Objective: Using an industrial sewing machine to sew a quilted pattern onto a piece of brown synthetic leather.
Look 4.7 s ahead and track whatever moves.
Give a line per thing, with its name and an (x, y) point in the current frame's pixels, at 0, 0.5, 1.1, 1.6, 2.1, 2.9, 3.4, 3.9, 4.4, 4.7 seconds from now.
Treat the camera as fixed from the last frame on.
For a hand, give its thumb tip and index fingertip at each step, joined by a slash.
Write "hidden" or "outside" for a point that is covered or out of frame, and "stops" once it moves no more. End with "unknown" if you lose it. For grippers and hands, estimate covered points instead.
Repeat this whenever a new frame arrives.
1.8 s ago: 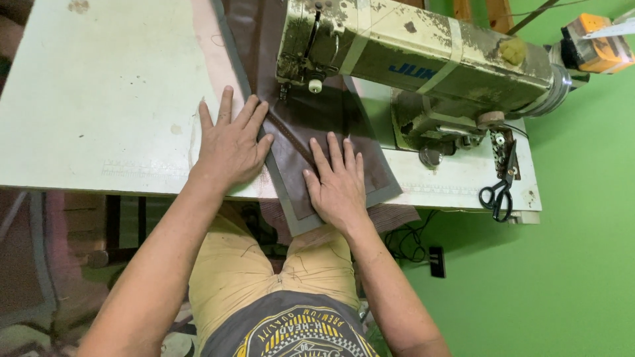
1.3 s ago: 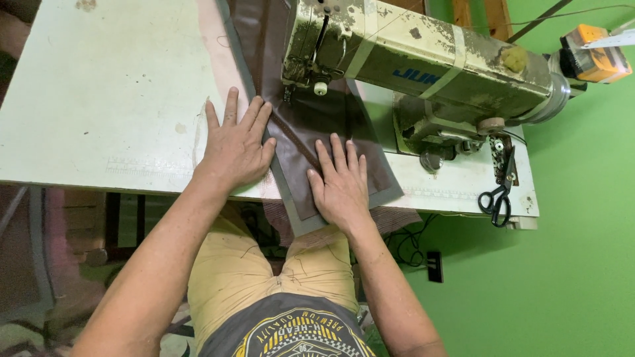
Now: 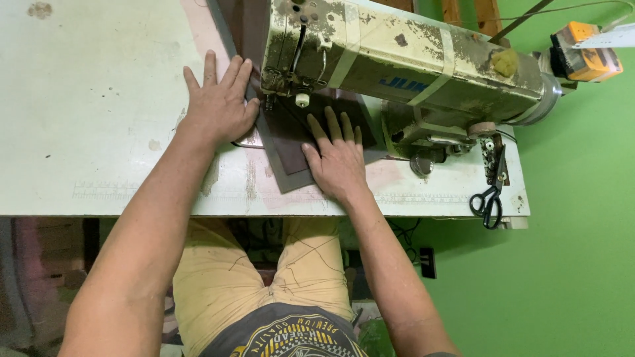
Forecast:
brown quilted synthetic leather panel with grey border: (283, 94) (279, 54) (288, 39) (331, 56) (336, 59) (341, 58) (343, 52) (345, 41) (347, 34) (349, 31)
left hand: (261, 97)/(249, 59) (260, 79)/(247, 43) (263, 135)/(262, 133) (262, 141)/(253, 134) (254, 134)/(259, 129) (259, 138)/(258, 134) (259, 124)/(258, 119) (258, 110)/(260, 103) (259, 102)/(261, 94) (259, 98)/(261, 88)
right hand: (304, 145)/(310, 115) (306, 128)/(310, 101) (303, 116)/(311, 97) (294, 131)/(293, 111) (290, 130)/(281, 105) (289, 130)/(283, 106) (291, 116)/(288, 98) (292, 104)/(303, 111) (291, 96)/(304, 115) (298, 104)/(315, 119)

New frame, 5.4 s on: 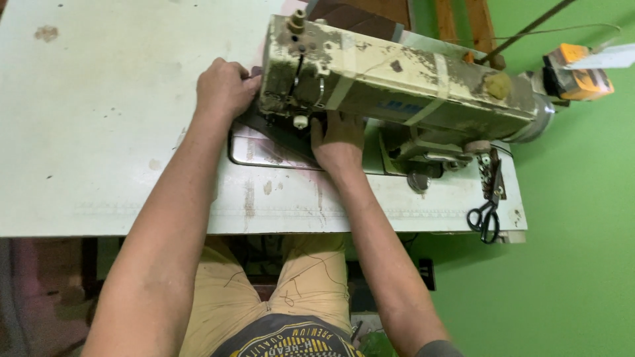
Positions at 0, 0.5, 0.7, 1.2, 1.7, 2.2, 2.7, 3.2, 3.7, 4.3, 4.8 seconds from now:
brown quilted synthetic leather panel with grey border: (337, 45) (298, 10) (257, 8) outside (65, 80) (83, 169) (156, 233) (172, 212) (249, 270) (258, 267) (261, 262)
left hand: (266, 78)/(248, 84) (223, 63)/(215, 46) (219, 46)/(198, 45) (210, 41)/(194, 41) (232, 173)/(218, 196) (132, 180)/(117, 147) (184, 273)/(168, 252) (180, 268)/(168, 271) (251, 167)/(251, 134) (256, 179)/(256, 136) (273, 188)/(256, 138)
right hand: (313, 120)/(326, 105) (308, 111)/(320, 135) (311, 111)/(320, 118) (315, 117)/(319, 122) (304, 122)/(306, 130) (260, 287)/(264, 284) (218, 289)/(213, 259) (224, 248)/(227, 250) (321, 284)/(329, 248) (261, 152)/(278, 163) (280, 156)/(276, 127)

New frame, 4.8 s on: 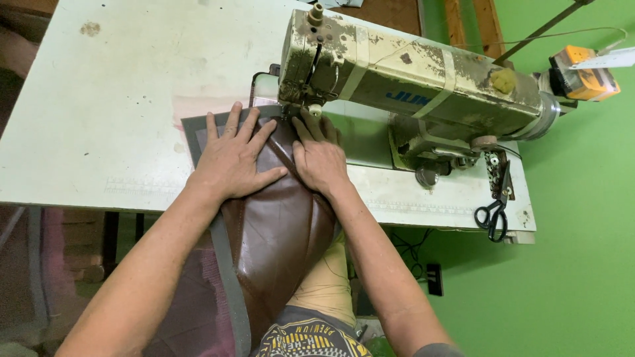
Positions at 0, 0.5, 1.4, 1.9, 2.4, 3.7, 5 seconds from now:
brown quilted synthetic leather panel with grey border: (273, 243) (273, 244) (275, 228) (285, 240) (293, 246) (289, 245) (286, 243)
left hand: (287, 172)/(273, 126) (286, 172)/(274, 122) (270, 222)/(278, 185) (274, 224)/(281, 184) (270, 234)/(284, 206) (281, 301)/(284, 293) (279, 299)/(239, 267)
right hand: (295, 143)/(292, 118) (294, 140)/(293, 116) (361, 226)/(350, 239) (351, 242)/(351, 235) (402, 223)/(418, 212) (303, 162)/(285, 148) (298, 200)/(306, 169)

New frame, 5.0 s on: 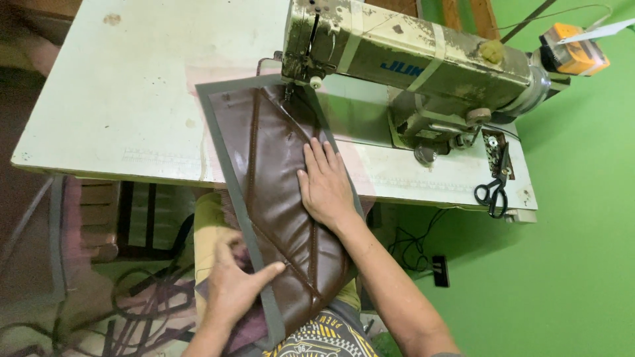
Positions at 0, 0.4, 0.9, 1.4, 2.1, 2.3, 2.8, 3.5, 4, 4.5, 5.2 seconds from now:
brown quilted synthetic leather panel with grey border: (288, 213) (287, 213) (288, 203) (288, 184) (292, 157) (291, 157) (295, 159) (308, 171) (308, 172) (309, 161) (308, 133)
left hand: (281, 267)/(243, 237) (286, 165)/(270, 134) (285, 168)/(265, 133) (287, 156)/(264, 116) (289, 148)/(260, 104) (288, 150)/(260, 104) (287, 151)/(258, 104) (288, 172)/(269, 120) (284, 183)/(268, 125) (284, 169)/(267, 115) (281, 145)/(262, 97)
right hand: (299, 172)/(306, 145) (299, 173)/(305, 146) (299, 169)/(309, 142) (300, 147)/(309, 121) (301, 116)/(311, 97) (336, 130)/(341, 117) (345, 224)/(341, 207) (383, 225)/(408, 184) (310, 191)/(321, 160) (313, 178)/(328, 148) (318, 158)/(331, 128)

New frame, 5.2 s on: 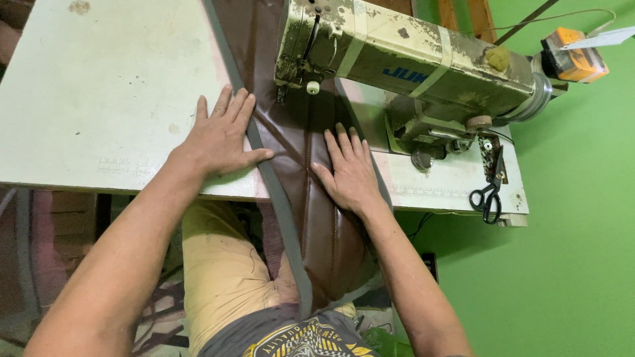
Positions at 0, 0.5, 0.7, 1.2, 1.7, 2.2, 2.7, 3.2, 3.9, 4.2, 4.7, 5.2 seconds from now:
brown quilted synthetic leather panel with grey border: (303, 139) (302, 122) (302, 116) (307, 108) (314, 108) (311, 103) (312, 95) (311, 91) (320, 95) (324, 110) (327, 118) (323, 118)
left hand: (274, 152)/(253, 99) (273, 134)/(252, 84) (273, 126)/(250, 77) (274, 112)/(249, 62) (274, 107)/(271, 73) (273, 96)/(270, 62) (274, 87)/(268, 53) (274, 82)/(267, 50) (301, 151)/(290, 125) (305, 168)/(285, 137) (294, 150)/(275, 117) (289, 156)/(271, 118)
right hand: (314, 166)/(327, 133) (314, 144)/(325, 115) (313, 136)/(333, 145) (316, 125)/(326, 96) (310, 144)/(315, 113) (310, 135)/(315, 107) (312, 124)/(315, 98) (312, 120)/(315, 95) (309, 118)/(318, 96) (297, 127)/(322, 135) (288, 129)/(289, 103) (288, 131)/(290, 104)

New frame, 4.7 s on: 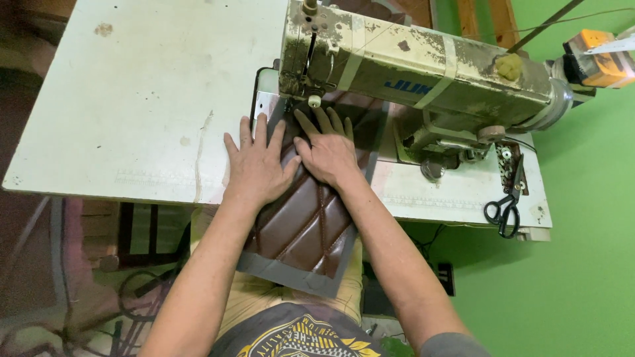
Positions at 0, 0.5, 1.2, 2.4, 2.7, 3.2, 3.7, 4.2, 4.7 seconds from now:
brown quilted synthetic leather panel with grey border: (332, 129) (328, 129) (325, 122) (323, 123) (325, 120) (326, 120) (326, 121) (326, 118) (328, 110)
left hand: (298, 161)/(281, 128) (293, 168)/(277, 129) (292, 158)/(277, 118) (287, 183)/(278, 156) (290, 192)/(255, 150) (265, 189)/(261, 163) (264, 192)/(263, 162) (265, 193)/(272, 161) (274, 183)/(273, 150)
right hand: (294, 140)/(296, 114) (293, 142)/(296, 115) (293, 132)/(298, 107) (421, 171)/(435, 163) (332, 152)/(318, 134) (303, 149)/(286, 137) (298, 233)/(278, 218) (310, 204)/(314, 180) (315, 193)/(315, 170)

